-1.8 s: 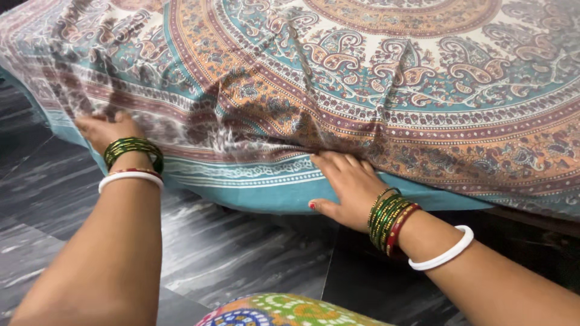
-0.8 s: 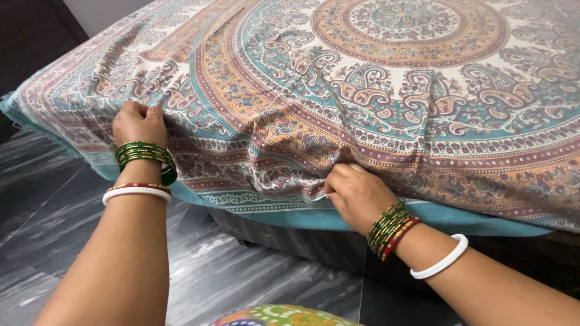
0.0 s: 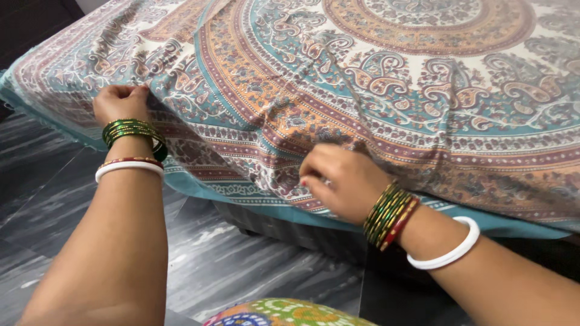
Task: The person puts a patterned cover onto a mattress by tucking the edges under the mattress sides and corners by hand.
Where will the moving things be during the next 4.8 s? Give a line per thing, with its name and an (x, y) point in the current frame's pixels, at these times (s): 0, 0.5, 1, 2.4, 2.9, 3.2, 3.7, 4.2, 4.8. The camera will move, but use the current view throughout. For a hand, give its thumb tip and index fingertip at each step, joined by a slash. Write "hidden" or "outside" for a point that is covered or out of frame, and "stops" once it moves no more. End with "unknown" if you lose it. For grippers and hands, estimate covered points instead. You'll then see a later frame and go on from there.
patterned paisley bed sheet: (331, 104) (335, 98) (342, 91) (383, 83) (439, 62) (441, 68) (489, 88) (492, 89) (482, 108)
left hand: (144, 85)/(135, 94) (163, 96)/(150, 99) (199, 78)/(175, 59) (316, 54)/(288, 40) (409, 72)/(407, 64) (490, 185)/(498, 172) (461, 220)/(458, 183) (480, 215)/(498, 209) (461, 216)/(476, 208)
right hand: (306, 181)/(308, 175) (394, 75)/(407, 63) (308, 152)/(317, 97) (546, 100)/outside (518, 129)/(529, 111) outside outside outside outside

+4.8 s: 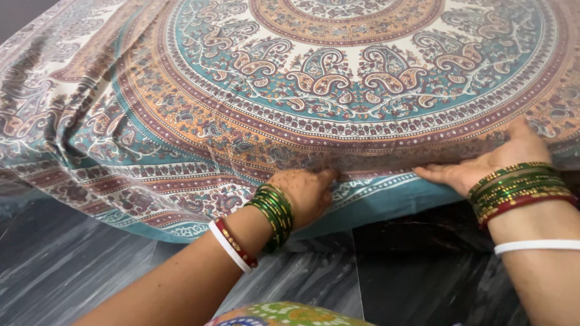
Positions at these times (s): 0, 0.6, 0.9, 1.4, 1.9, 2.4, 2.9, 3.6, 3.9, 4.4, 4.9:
patterned paisley bed sheet: (290, 100) (298, 81) (289, 92) (272, 102) (283, 97) (281, 104) (244, 115) (211, 127) (212, 121) (191, 110) (150, 144)
left hand: (323, 195)/(334, 178) (341, 189)/(334, 172) (340, 187)/(322, 159) (320, 177)/(298, 161) (320, 170)/(307, 154) (311, 172)/(305, 160) (295, 203)/(277, 194) (172, 236)/(161, 227) (171, 226)/(160, 212) (160, 184)/(155, 166) (145, 218)/(131, 197)
right hand: (514, 111)/(463, 148) (520, 156)/(438, 166) (501, 143)/(433, 158) (484, 125)/(424, 124) (452, 144)/(422, 141) (347, 210)/(366, 178) (304, 196)/(322, 171) (297, 194)/(313, 165) (292, 191)/(318, 170) (216, 201)/(227, 162) (223, 226)/(247, 203)

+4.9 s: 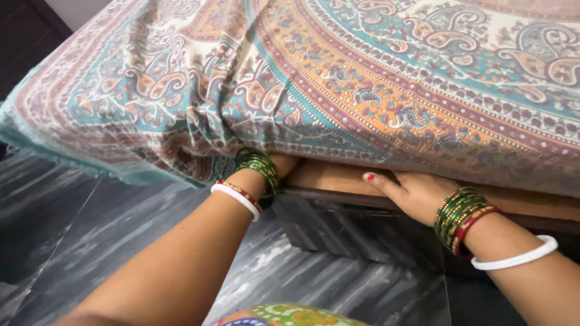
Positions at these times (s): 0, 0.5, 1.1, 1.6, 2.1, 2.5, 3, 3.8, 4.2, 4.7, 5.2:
patterned paisley bed sheet: (344, 81) (381, 82) (363, 78) (367, 81) (386, 81) (381, 72) (351, 78) (328, 75) (332, 78) (355, 75) (331, 71)
left hand: (305, 140)/(300, 120) (307, 152)/(308, 129) (295, 155)/(292, 142) (273, 180)/(270, 177) (282, 177)/(281, 183) (146, 186)/(160, 188) (88, 140)/(100, 157) (64, 154)/(54, 160) (137, 16)/(116, 11) (295, 66)/(280, 60) (149, 107)/(128, 99)
right hand: (370, 179)/(391, 176) (398, 193)/(397, 170) (384, 187)/(389, 160) (400, 187)/(406, 168) (389, 267)/(379, 213) (336, 182)/(340, 131) (275, 171)/(298, 118) (313, 118)/(349, 77) (302, 123)/(320, 83) (262, 194)/(259, 138) (270, 179)/(264, 112)

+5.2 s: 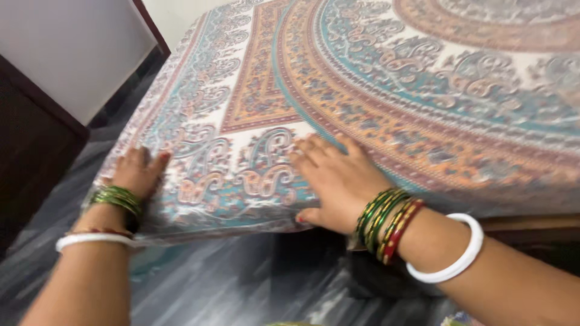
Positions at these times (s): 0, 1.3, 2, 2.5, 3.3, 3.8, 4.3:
patterned paisley bed sheet: (344, 109) (358, 116) (357, 114) (369, 110) (361, 112) (334, 120) (326, 119)
left hand: (168, 154)/(144, 147) (222, 163)/(237, 152) (200, 155)/(216, 148) (178, 169)/(195, 168) (174, 142)/(189, 148) (160, 145)/(174, 151) (185, 151)/(196, 157)
right hand: (302, 217)/(291, 152) (300, 201)/(296, 183) (333, 167)/(331, 156) (330, 167)/(330, 157) (287, 213)/(286, 204) (237, 179)/(239, 169) (206, 174)/(214, 162)

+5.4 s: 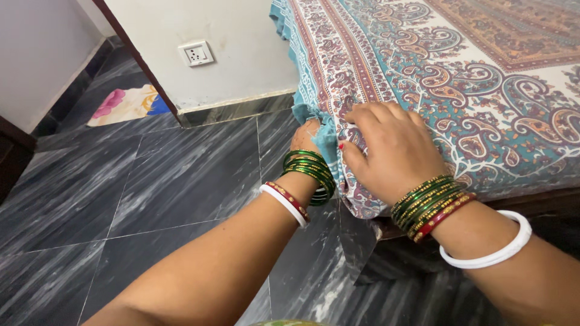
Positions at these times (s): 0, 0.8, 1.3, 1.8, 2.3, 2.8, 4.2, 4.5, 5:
patterned paisley bed sheet: (444, 91) (441, 90) (461, 91) (501, 87) (497, 79) (460, 80) (485, 74) (486, 69) (498, 66)
left hand: (331, 133)/(323, 137) (345, 133)/(341, 140) (366, 153)/(359, 157) (316, 144)/(331, 142) (332, 82)/(321, 114) (326, 85)/(332, 97) (307, 77)/(300, 86) (314, 90)/(304, 100) (311, 98)/(304, 106)
right hand: (347, 145)/(350, 117) (347, 139)/(356, 113) (363, 148)/(367, 120) (350, 165)/(353, 132) (341, 180)/(345, 164) (323, 185)/(325, 173) (340, 156)/(338, 137) (340, 166)/(337, 146) (392, 156)/(397, 117)

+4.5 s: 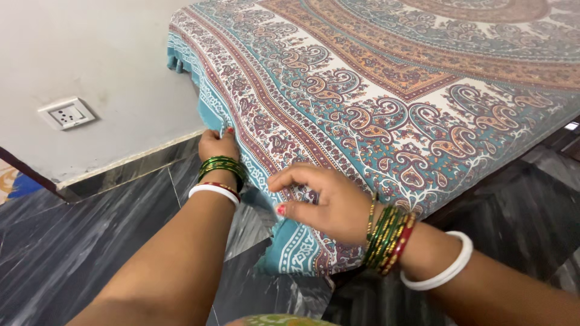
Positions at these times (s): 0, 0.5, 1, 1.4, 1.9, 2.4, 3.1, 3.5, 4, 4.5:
patterned paisley bed sheet: (372, 104) (379, 101) (380, 99) (354, 100) (322, 100) (334, 93) (312, 75) (315, 81) (287, 58) (304, 48)
left hand: (230, 130)/(222, 142) (229, 138)/(223, 147) (218, 132)/(204, 138) (223, 118)/(211, 124) (231, 113)/(234, 117) (198, 46)/(209, 74) (193, 80)/(191, 86) (204, 91)/(202, 101) (181, 35)/(191, 54) (201, 36)/(204, 47)
right hand: (281, 209)/(273, 189) (321, 185)/(316, 149) (303, 215)/(291, 148) (278, 215)/(268, 157) (265, 170)/(253, 131) (255, 161)/(257, 151) (212, 147)/(220, 145) (221, 101)/(223, 70) (232, 91)/(230, 55) (238, 86)/(235, 49)

